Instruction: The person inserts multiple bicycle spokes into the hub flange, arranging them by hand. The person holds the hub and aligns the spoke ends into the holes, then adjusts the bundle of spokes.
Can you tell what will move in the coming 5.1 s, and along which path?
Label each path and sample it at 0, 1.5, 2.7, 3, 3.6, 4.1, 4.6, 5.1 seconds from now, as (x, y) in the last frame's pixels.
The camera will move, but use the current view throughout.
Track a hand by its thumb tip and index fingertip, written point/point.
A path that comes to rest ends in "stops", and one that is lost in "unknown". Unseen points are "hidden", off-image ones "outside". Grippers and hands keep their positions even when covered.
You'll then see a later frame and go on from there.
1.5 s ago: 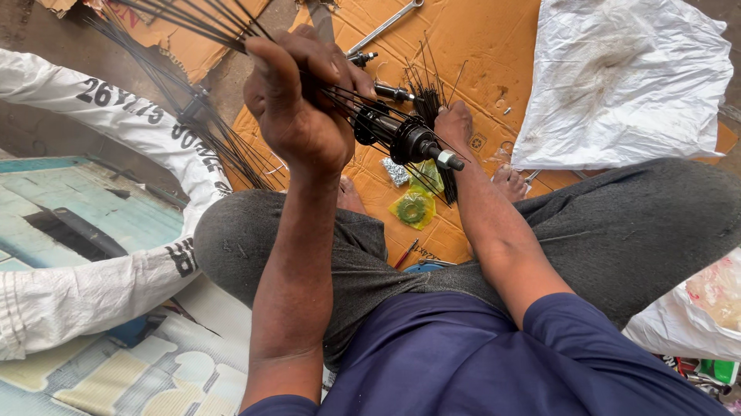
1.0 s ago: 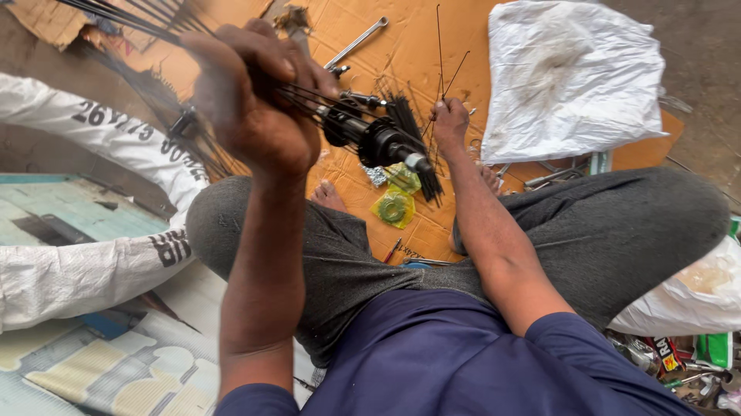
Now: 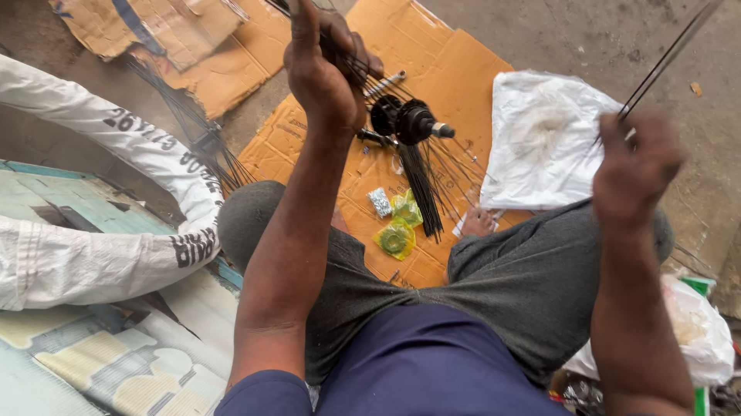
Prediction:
black bicycle hub with spokes: (401, 118) (405, 112) (408, 110) stops
small bunch of black spokes: (658, 72) (603, 142) (606, 116) (604, 122) (606, 113) (602, 108) (575, 92) (556, 102)
left hand: (294, 8)/(340, 43) (316, 20)/(354, 58) (322, 20)/(359, 52) (318, 20)/(359, 53) (319, 22)/(360, 52) (320, 21)/(361, 52) (320, 20)/(361, 51) (306, 19)/(348, 45)
right hand: (613, 122)/(611, 134) (700, 173)/(679, 136) (703, 140)/(677, 98) (705, 145)/(678, 104) (709, 134)/(678, 95) (700, 120)/(666, 93) (604, 94)/(574, 86) (559, 106)/(540, 93)

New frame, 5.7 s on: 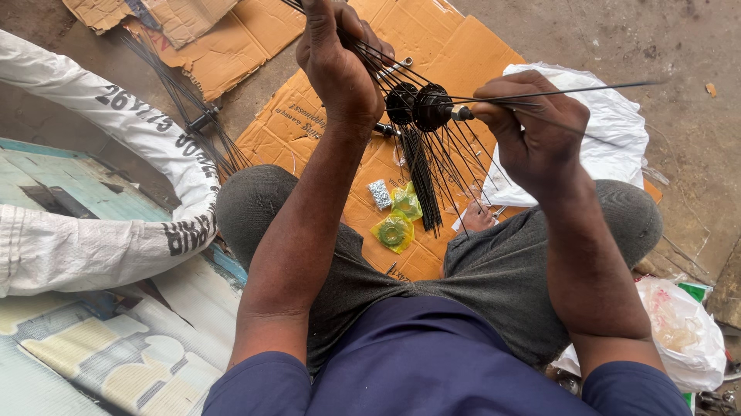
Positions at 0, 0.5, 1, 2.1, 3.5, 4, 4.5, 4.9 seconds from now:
black bicycle hub with spokes: (418, 106) (424, 105) (423, 109) (409, 127) (421, 137) (418, 137) (419, 141) (422, 134)
small bunch of black spokes: (533, 98) (582, 124) (575, 103) hidden hidden hidden hidden hidden
left hand: (310, 9)/(353, 36) (308, 7)/(352, 35) (313, 6)/(358, 38) (368, 9)/(392, 59) (420, 44)/(428, 92) (413, 39)/(418, 88) (387, 18)/(401, 77) (369, 0)/(389, 69)
right hand: (477, 106)/(482, 95) (552, 122)/(521, 115) (485, 121)/(469, 115) (441, 83)/(444, 90) (527, 15)/(531, 41) unknown

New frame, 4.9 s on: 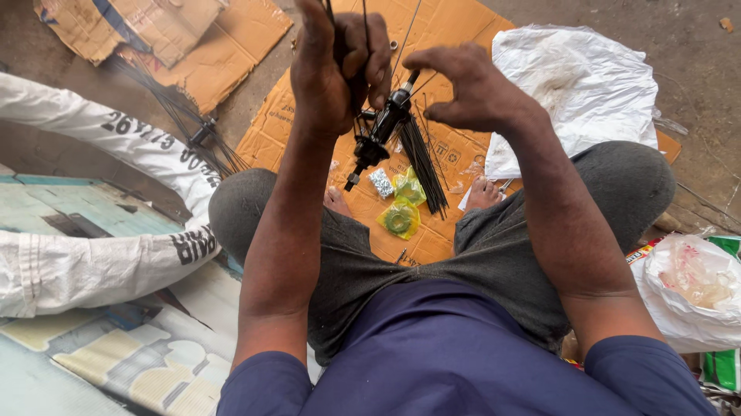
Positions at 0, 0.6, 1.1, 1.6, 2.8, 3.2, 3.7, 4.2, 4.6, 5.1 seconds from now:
black bicycle hub with spokes: (383, 127) (381, 132) (385, 131) (382, 133) (386, 130) (379, 120) (419, 100) (438, 123) (416, 132) (464, 86)
left hand: (296, 11)/(340, 70) (291, 14)/(338, 78) (314, 18)/(355, 74) (309, 22)/(352, 74) (388, 32)/(395, 68) (424, 44)/(396, 23) (386, 32)/(366, 68) outside/(399, 21) (399, 21)/(416, 9) (432, 112)/(417, 81)
right hand: (425, 104)/(411, 64) (434, 67)/(432, 68) (454, 24)/(450, 18) (440, 30)/(453, 5) (398, 124)/(394, 56) (361, 80)/(358, 70) (452, 30)/(438, 35) (456, 53)/(439, 66) (427, 56)/(416, 68) outside/(563, 21)

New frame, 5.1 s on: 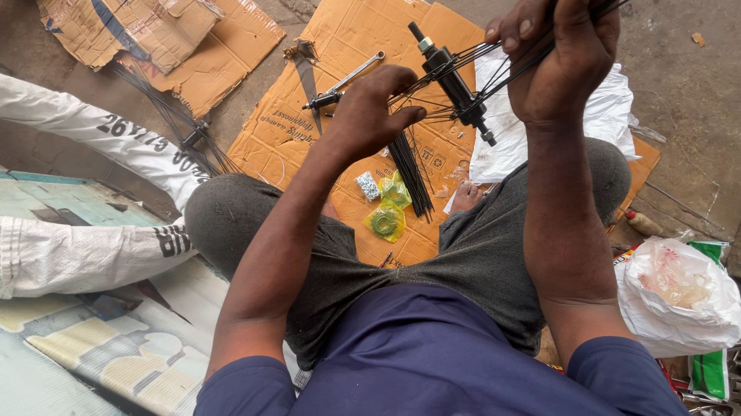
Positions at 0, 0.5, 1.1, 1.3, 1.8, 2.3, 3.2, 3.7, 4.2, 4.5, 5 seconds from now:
black bicycle hub with spokes: (454, 88) (472, 84) (431, 102) (422, 112) (440, 83) (467, 72) (422, 103) (379, 95) (367, 78) (365, 84) (361, 91)
left hand: (423, 114)/(410, 84) (428, 107)/(406, 108) (446, 30)/(444, 20) (462, 43)/(460, 31) (420, 112)/(421, 99) (406, 109)/(410, 109) (439, 67)/(434, 8) (387, 31)/(398, 33) (314, 21)/(358, 24) (303, 21)/(349, 21) (299, 17)/(346, 22)
right hand: outside/(545, 30) outside/(588, 20) (514, 0)/(489, 7) (518, 5)/(484, 3) outside/(556, 12) outside/(565, 6) outside/(470, 22) (365, 67)/(383, 13) (377, 122)/(376, 101) (375, 124)/(375, 112) (374, 130)/(373, 118)

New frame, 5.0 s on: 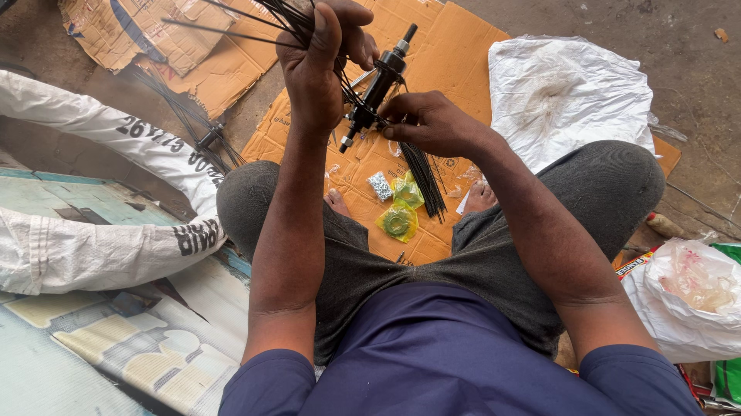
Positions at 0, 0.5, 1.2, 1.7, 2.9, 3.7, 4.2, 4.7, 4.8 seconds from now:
black bicycle hub with spokes: (376, 92) (371, 91) (377, 105) (386, 93) (400, 110) (404, 128) (453, 96) (473, 98) (475, 97)
left hand: (318, 21)/(363, 24) (316, 20)/(361, 23) (364, 22)/(395, 29) (337, 19)/(372, 31) (394, 29)/(419, 26) (439, 42)/(416, 9) (414, 88)/(408, 70) (451, 119)/(442, 80) (451, 115)/(441, 77)
right hand: (387, 132)/(387, 120) (401, 121)/(402, 123) (424, 70)/(428, 53) (435, 83)/(429, 62) (415, 73)/(427, 36) (398, 69)/(402, 72) (531, 21)/(499, 44) (588, 15)/(540, 42) (582, 10)/(543, 31)

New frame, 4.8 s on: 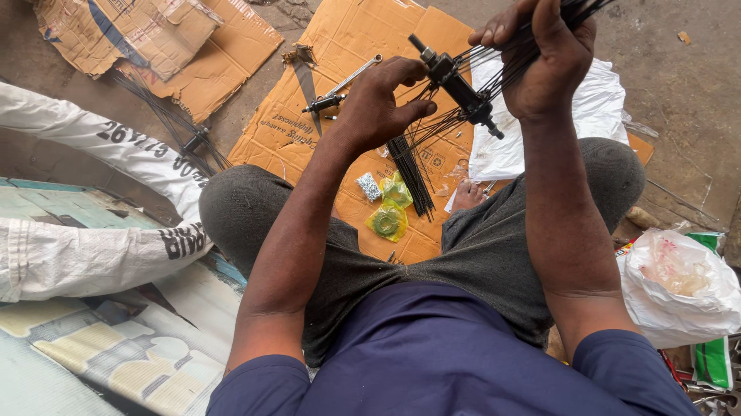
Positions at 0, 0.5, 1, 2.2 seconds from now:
black bicycle hub with spokes: (459, 90) (466, 93) (502, 101) (669, 212)
left hand: (436, 110)/(425, 73) (468, 138)/(456, 66) (487, 161)/(483, 113) (577, 178)/(616, 166)
right hand: (557, 3)/(522, 24) outside/(526, 16) (612, 15)/(609, 36) outside

